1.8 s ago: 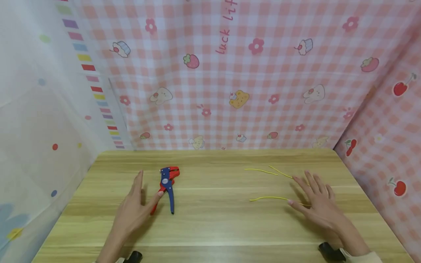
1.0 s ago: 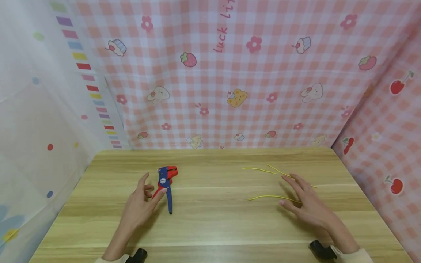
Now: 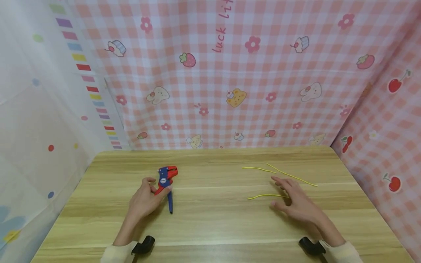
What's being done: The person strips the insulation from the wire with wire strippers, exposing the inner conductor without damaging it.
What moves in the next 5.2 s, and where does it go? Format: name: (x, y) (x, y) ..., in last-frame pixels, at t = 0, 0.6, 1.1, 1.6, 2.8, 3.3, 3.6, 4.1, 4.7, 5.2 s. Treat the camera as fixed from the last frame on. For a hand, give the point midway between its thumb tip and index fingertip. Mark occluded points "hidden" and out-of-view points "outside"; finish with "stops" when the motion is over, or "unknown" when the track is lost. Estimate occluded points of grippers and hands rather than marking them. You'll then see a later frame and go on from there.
red and blue wire stripper: (164, 183) (164, 183) (164, 183) (163, 184) (165, 185) (168, 184) (172, 183) (176, 184) (180, 187) (183, 188)
yellow wire: (276, 195) (276, 195) (276, 195) (264, 195) (265, 188) (264, 184) (263, 183) (262, 183) (260, 183) (258, 182)
left hand: (164, 180) (167, 183) (167, 185) (167, 189) (168, 185) (173, 181) (178, 181) (184, 179) (189, 188) (194, 188)
right hand: (266, 187) (263, 188) (263, 191) (264, 192) (263, 187) (263, 184) (263, 183) (262, 184) (259, 182) (257, 182)

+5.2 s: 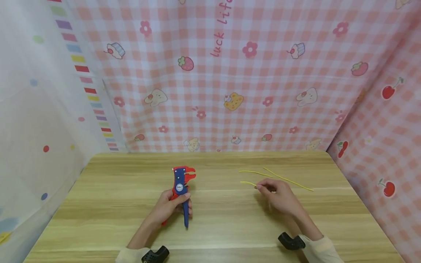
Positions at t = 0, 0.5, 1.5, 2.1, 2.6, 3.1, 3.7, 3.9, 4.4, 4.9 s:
red and blue wire stripper: (180, 191) (184, 191) (192, 187) (196, 186) (198, 188) (199, 189) (201, 191) stops
yellow wire: (255, 186) (249, 183) (241, 174) (238, 171) (236, 171) (235, 172) (234, 173) (233, 174) stops
left hand: (191, 191) (197, 190) (203, 188) (207, 187) (209, 189) (211, 190) (212, 191) stops
right hand: (254, 185) (251, 183) (241, 175) (238, 172) (236, 172) (236, 173) (233, 175) (233, 175) stops

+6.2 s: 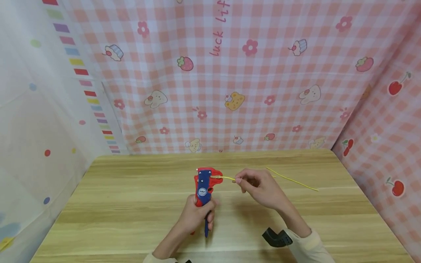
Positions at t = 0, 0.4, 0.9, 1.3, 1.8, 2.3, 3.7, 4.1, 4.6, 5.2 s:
red and blue wire stripper: (203, 195) (203, 196) (199, 193) (196, 191) (192, 190) (190, 189) (188, 188) stops
yellow wire: (233, 179) (234, 178) (236, 178) (236, 177) (236, 178) (239, 183) (260, 197) (261, 203) (264, 207) (276, 208)
left hand: (215, 202) (217, 199) (213, 194) (210, 192) (206, 193) (204, 192) (201, 190) stops
right hand: (233, 180) (234, 179) (235, 178) (236, 179) (237, 179) (240, 183) (257, 195) (258, 200) (259, 198) (258, 188)

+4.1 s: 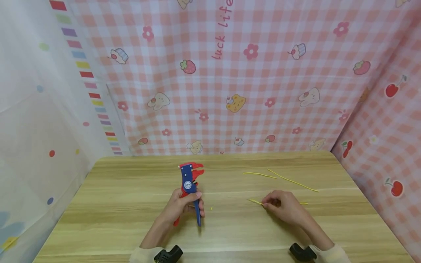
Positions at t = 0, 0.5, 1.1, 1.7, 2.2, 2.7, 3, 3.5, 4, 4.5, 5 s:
yellow wire: (262, 204) (265, 207) (276, 208) stops
yellow wire: (266, 176) (266, 176) (266, 176) (266, 176) (266, 176) (257, 173) (253, 175) (254, 176) (254, 175) (251, 176) (248, 177)
right hand: (259, 201) (260, 199) (259, 189) (257, 179) (255, 172) (253, 170) (253, 172) (254, 175) (254, 175) (251, 176) (248, 178)

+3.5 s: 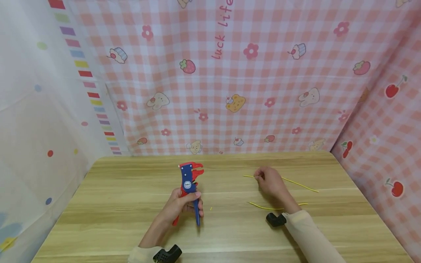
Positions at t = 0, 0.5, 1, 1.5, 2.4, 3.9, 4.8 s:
red and blue wire stripper: (188, 188) (189, 189) (192, 191) (193, 191) (195, 192) (201, 196) (204, 198)
yellow wire: (254, 177) (254, 176) (251, 177) (248, 178) (244, 177) (236, 175) (235, 176)
left hand: (200, 191) (202, 192) (204, 194) (206, 195) (207, 196) (213, 201) (216, 203)
right hand: (254, 175) (254, 175) (251, 176) (247, 178) (242, 177) (236, 178) (234, 180)

